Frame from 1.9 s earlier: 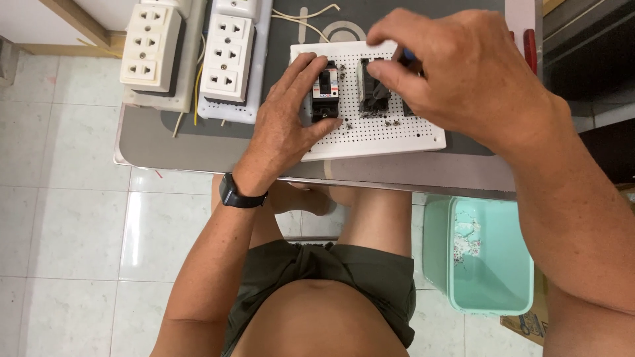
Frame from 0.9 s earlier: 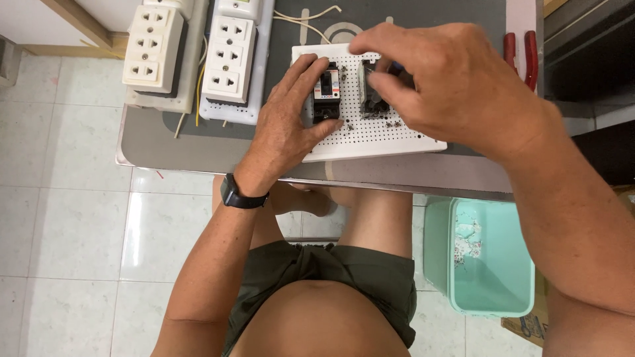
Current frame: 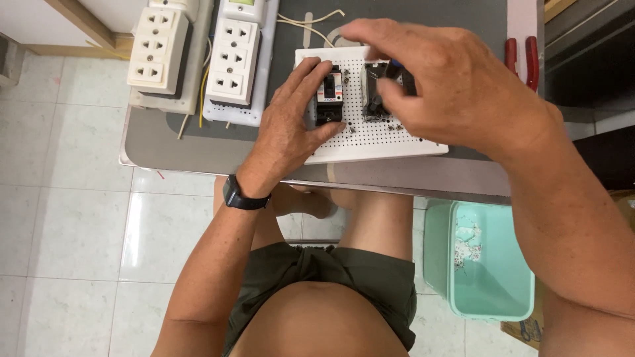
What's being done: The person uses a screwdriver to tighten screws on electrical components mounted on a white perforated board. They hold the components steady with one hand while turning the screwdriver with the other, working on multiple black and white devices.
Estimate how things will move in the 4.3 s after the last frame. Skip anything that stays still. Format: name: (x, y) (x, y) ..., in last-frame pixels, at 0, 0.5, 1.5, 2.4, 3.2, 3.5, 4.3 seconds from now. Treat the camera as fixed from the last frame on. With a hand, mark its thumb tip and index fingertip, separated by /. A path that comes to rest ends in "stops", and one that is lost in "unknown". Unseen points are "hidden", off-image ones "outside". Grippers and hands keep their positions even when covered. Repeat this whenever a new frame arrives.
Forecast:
black and blue screwdriver: (390, 74) (399, 68) (386, 76) (394, 72) (400, 66) stops
right hand: (387, 76)/(348, 33) (395, 65)/(368, 36) (377, 78)/(343, 30) (390, 74)/(355, 46) (380, 81)/(365, 31) (387, 84)/(359, 44) (384, 69)/(365, 42)

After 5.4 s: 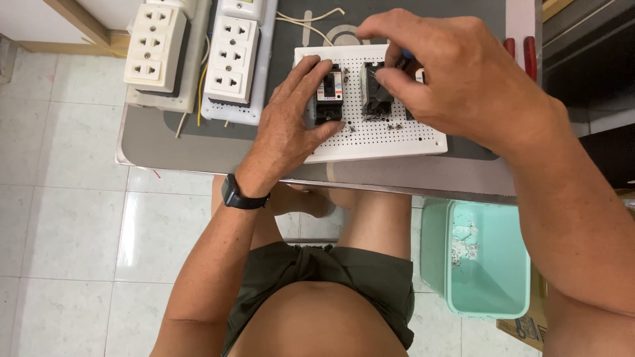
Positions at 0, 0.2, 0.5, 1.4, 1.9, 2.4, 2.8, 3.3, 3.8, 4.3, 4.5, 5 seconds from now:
right hand: (385, 69)/(361, 32) (392, 70)/(359, 31) (396, 71)/(363, 38) (389, 74)/(372, 40) (399, 74)/(369, 41) (388, 70)/(378, 44) (385, 73)/(399, 60) (381, 71)/(364, 43) (388, 70)/(368, 47) (397, 71)/(365, 42) (389, 73)/(374, 50) (383, 66)/(382, 41)

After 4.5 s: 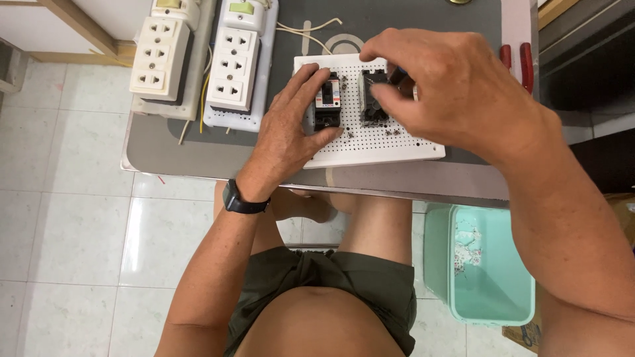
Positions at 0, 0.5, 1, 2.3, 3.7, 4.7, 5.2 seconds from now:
right hand: (385, 81)/(369, 59) (380, 74)/(377, 50) (382, 72)/(369, 49) (397, 77)/(379, 40) (398, 87)/(353, 61) (387, 82)/(353, 41) (391, 88)/(395, 74)

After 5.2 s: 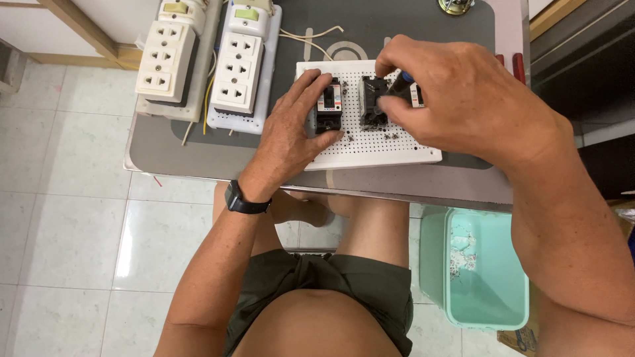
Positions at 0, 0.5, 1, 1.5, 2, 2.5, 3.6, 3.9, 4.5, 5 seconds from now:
right hand: (391, 93)/(395, 80) (390, 96)/(364, 63) (390, 90)/(365, 65) (387, 97)/(356, 65) (391, 95)/(357, 58) (390, 85)/(360, 58) (384, 81)/(356, 51) (389, 78)/(356, 46) (389, 86)/(358, 61) (388, 91)/(357, 67)

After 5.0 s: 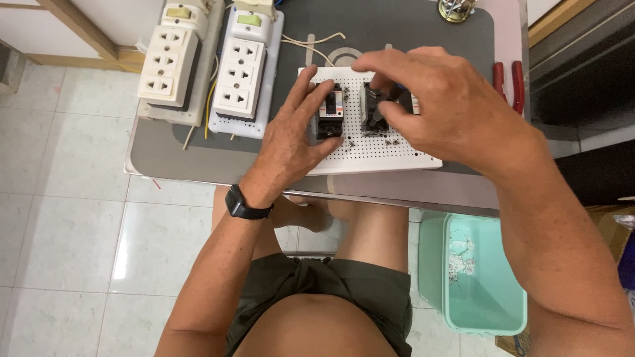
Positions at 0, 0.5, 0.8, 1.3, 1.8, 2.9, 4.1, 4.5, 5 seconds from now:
right hand: (389, 98)/(359, 73) (384, 93)/(368, 71) (388, 98)/(367, 70) (388, 97)/(360, 69) (382, 95)/(367, 65) (385, 95)/(357, 71) (371, 97)/(351, 72) (388, 92)/(364, 66) (398, 94)/(361, 64)

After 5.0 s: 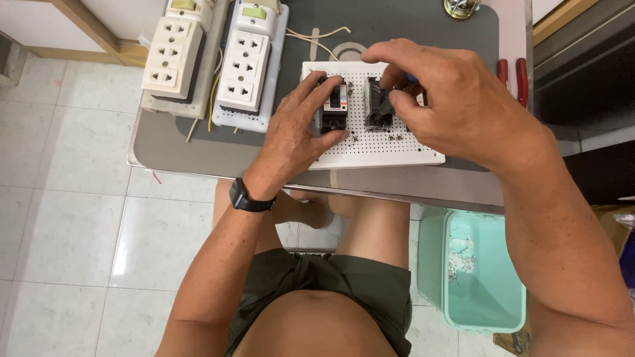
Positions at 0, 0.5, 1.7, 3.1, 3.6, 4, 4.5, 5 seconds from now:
right hand: (403, 88)/(367, 58) (390, 80)/(381, 49) (388, 83)/(390, 56) (393, 94)/(369, 52) (388, 87)/(378, 54) (394, 90)/(367, 66) (391, 94)/(371, 64) (384, 92)/(371, 59)

